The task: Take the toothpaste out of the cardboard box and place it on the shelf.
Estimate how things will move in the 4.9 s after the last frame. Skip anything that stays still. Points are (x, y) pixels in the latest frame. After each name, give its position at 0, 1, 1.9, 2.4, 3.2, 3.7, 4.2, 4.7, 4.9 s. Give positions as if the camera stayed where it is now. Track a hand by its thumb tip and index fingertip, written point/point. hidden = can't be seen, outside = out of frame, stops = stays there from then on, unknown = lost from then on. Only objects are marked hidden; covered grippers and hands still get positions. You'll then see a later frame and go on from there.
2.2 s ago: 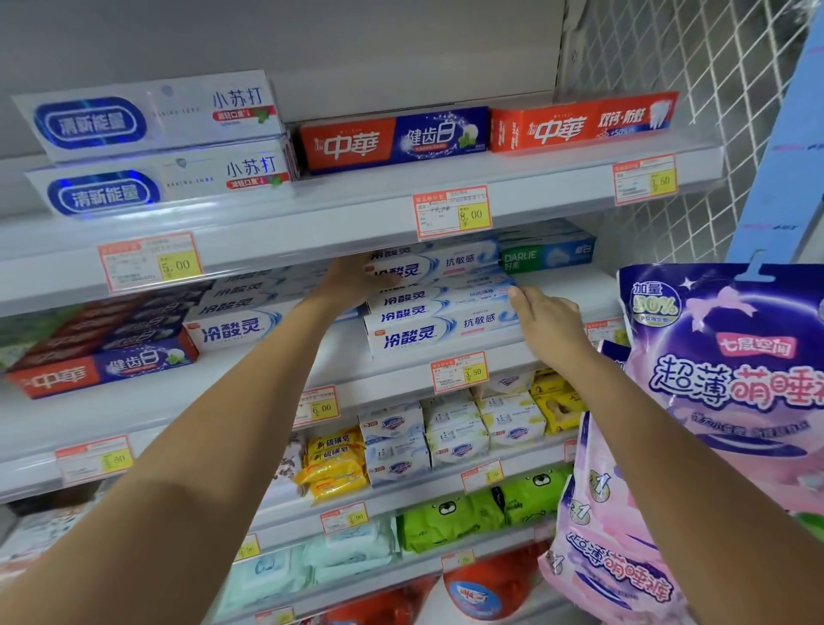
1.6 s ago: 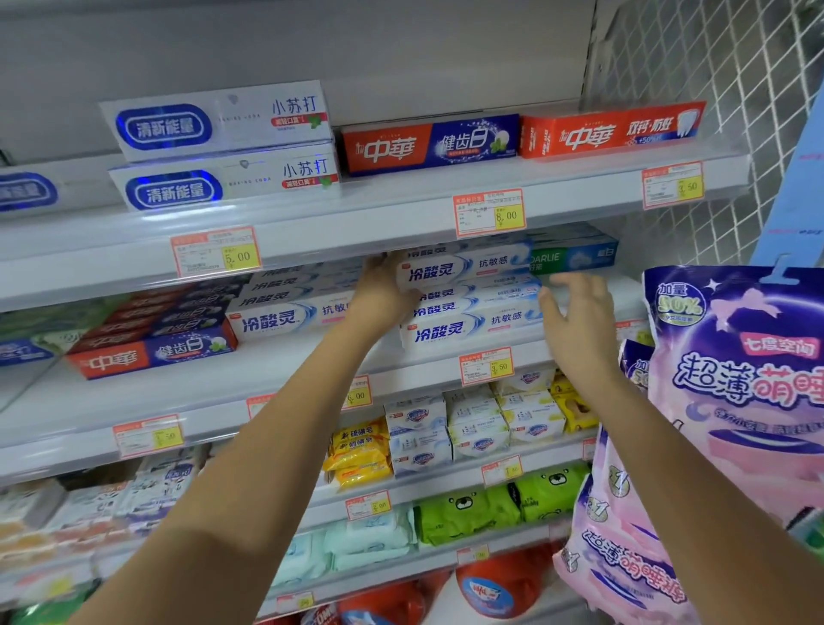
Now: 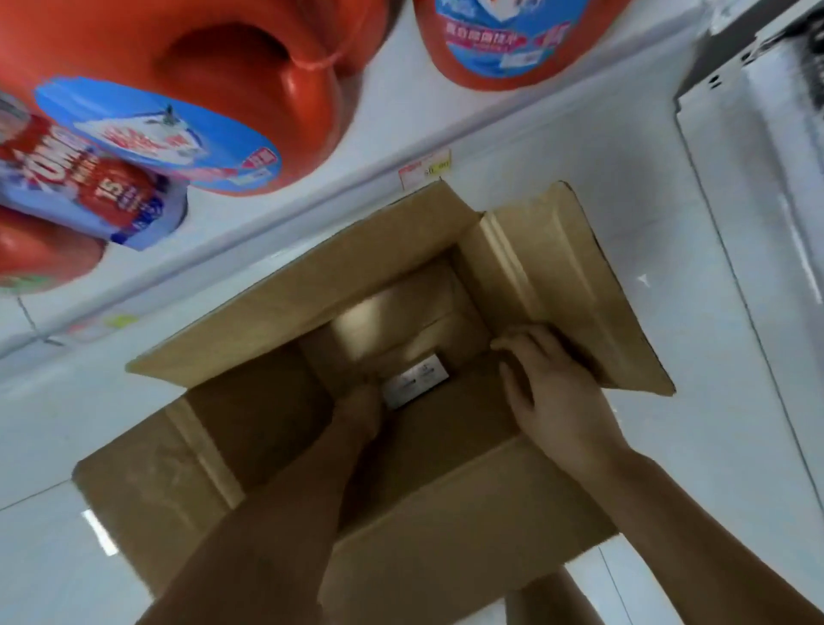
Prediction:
brown cardboard box: (380, 412) (363, 456) hidden hidden hidden hidden hidden hidden hidden
white and blue Lengsuanling toothpaste box: (412, 383) (400, 408) hidden hidden hidden hidden hidden hidden hidden
left hand: (388, 402)/(379, 379) (392, 465)/(407, 445) unknown
right hand: (501, 367)/(491, 352) (544, 399)/(566, 367) unknown

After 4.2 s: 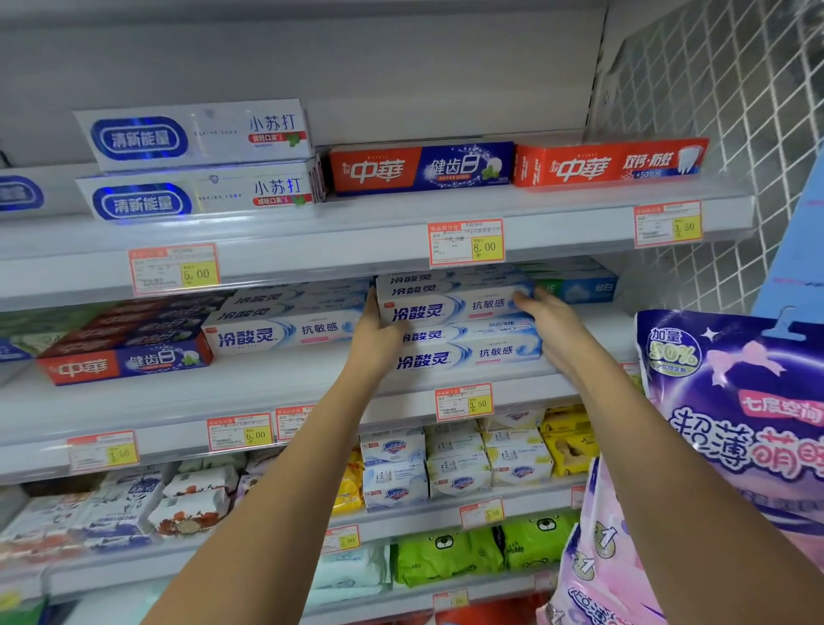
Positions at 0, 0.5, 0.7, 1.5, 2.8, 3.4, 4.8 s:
white and blue Lengsuanling toothpaste box: (456, 305) (462, 304) (467, 305) (515, 287) (515, 287) (515, 287) hidden
white Lengsuanling toothpaste box with pink label: (283, 332) (283, 332) (283, 332) (291, 331) (328, 323) (352, 321) (352, 321)
red and blue Zhonghua toothpaste box: (126, 362) (126, 362) (126, 362) (126, 362) (144, 355) (151, 357) (153, 357)
left hand: (405, 322)/(388, 283) (394, 332)/(393, 297) (390, 331)/(389, 309) (233, 354)/(218, 308) (154, 314)/(152, 299) (69, 344)/(75, 345) (94, 333)/(102, 329)
right hand: (512, 296)/(508, 286) (510, 300)/(505, 296) (512, 300)/(510, 299) (305, 348)/(314, 297) (254, 334)/(287, 302) (139, 358)/(165, 318) (162, 350)/(177, 320)

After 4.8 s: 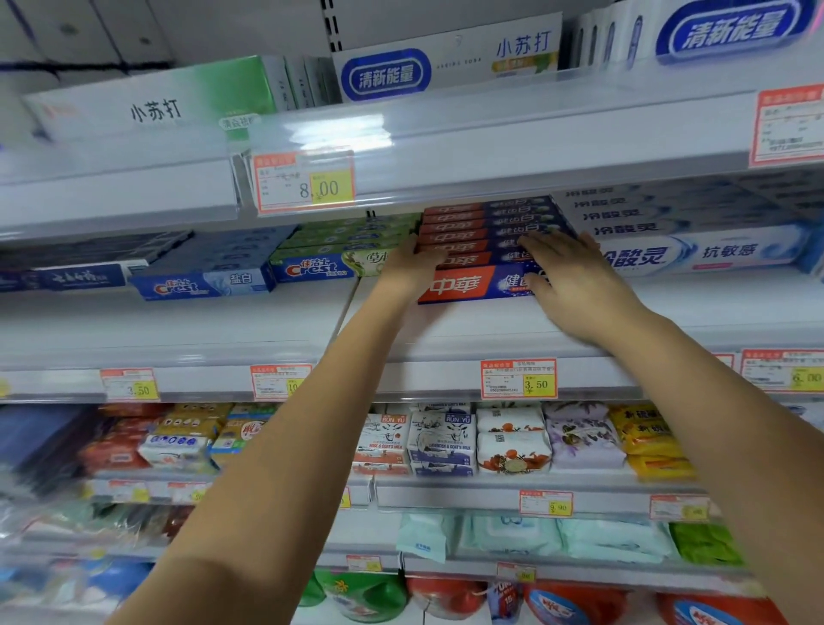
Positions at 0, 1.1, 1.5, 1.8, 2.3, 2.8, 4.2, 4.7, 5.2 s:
red and blue Zhonghua toothpaste box: (492, 281) (499, 280) (507, 280) (508, 281) (512, 281) (513, 282) (542, 279) stops
left hand: (443, 250)/(444, 246) (384, 226)/(383, 213) (341, 234)/(305, 240) (346, 234)/(306, 238) (354, 233)/(320, 238) (338, 230)/(317, 236) (314, 264)/(274, 255) (325, 267)/(279, 256) (212, 282)/(163, 256)
right hand: (529, 272)/(527, 239) (517, 273)/(525, 237) (460, 264)/(473, 232) (458, 271)/(476, 239) (457, 272)/(473, 235) (456, 275)/(478, 246) (406, 253)/(401, 253) (406, 248)/(403, 251) (260, 270)/(293, 238)

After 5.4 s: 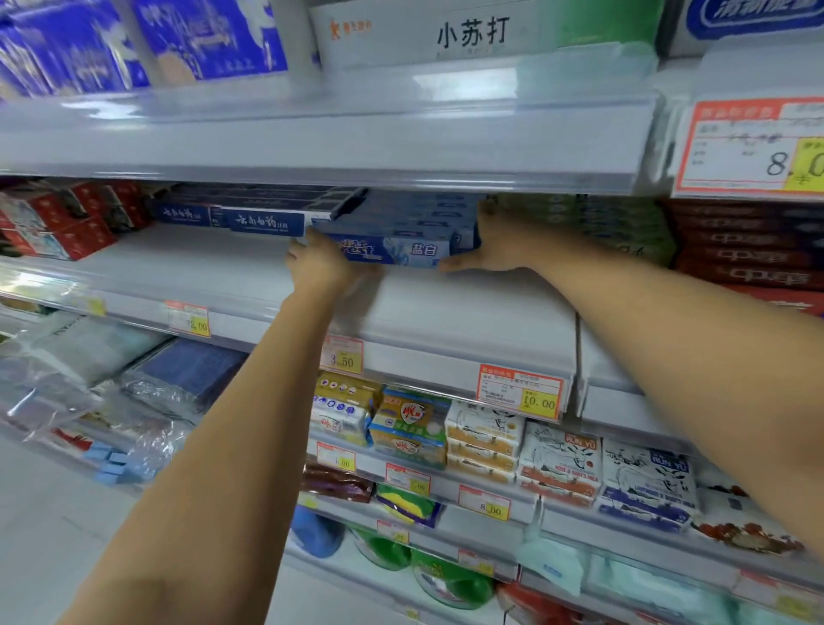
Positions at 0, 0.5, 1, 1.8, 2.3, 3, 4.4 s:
green and blue Crest toothpaste box: (592, 247) (592, 247) (592, 247) (592, 247) (592, 247) (592, 247) (567, 250)
light blue Crest toothpaste box: (384, 249) (387, 249) (407, 251) (411, 251) (412, 250) (409, 250) (392, 248)
left hand: (382, 264)/(308, 232) (374, 267)/(340, 249) (375, 265)/(345, 214) (389, 262)/(374, 216) (388, 259)/(372, 213) (387, 259)/(371, 214) (495, 265)/(487, 214)
right hand: (420, 269)/(457, 210) (411, 265)/(467, 200) (395, 251)/(434, 220) (487, 205)/(481, 216) (469, 199)/(458, 199) (487, 214)/(485, 227) (548, 252)/(572, 211)

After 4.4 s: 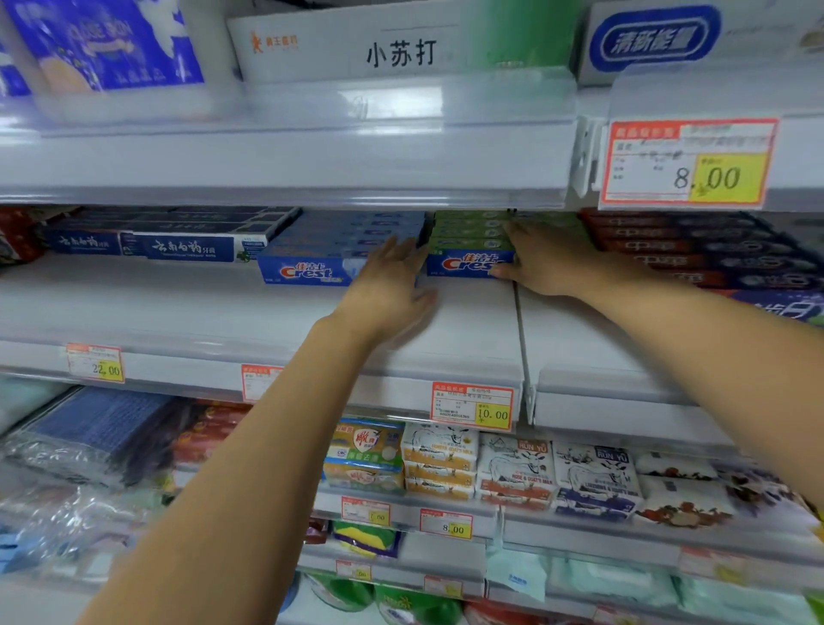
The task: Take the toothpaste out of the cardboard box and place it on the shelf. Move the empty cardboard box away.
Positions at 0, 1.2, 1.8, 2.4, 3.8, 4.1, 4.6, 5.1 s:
green and blue Crest toothpaste box: (502, 263) (523, 262) (523, 262) (523, 262) hidden hidden hidden hidden
light blue Crest toothpaste box: (332, 269) (370, 274) (370, 274) (370, 274) hidden hidden hidden hidden
left hand: (437, 281)/(426, 232) outside outside outside outside outside outside outside

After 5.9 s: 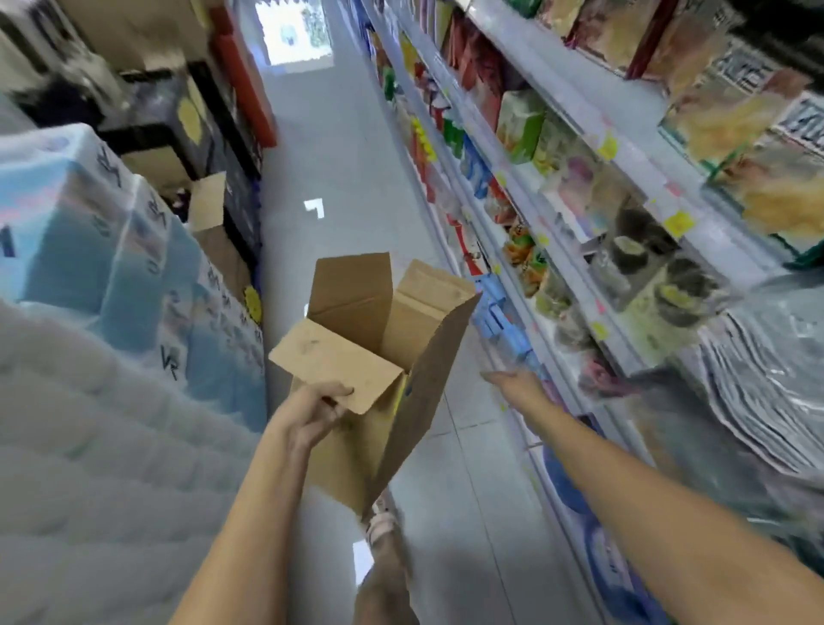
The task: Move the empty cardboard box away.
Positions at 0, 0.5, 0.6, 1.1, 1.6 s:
brown cardboard box: (376, 374) (308, 237) (304, 229) (284, 252) (275, 321)
left hand: (347, 394)/(346, 374) (302, 268)/(307, 247) (300, 252)/(301, 232) (285, 290)/(283, 288) (285, 360)/(287, 366)
right hand: (479, 373)/(493, 377) (366, 226)/(368, 236) (364, 229)/(359, 231) (329, 265)/(327, 262) (320, 322)/(313, 318)

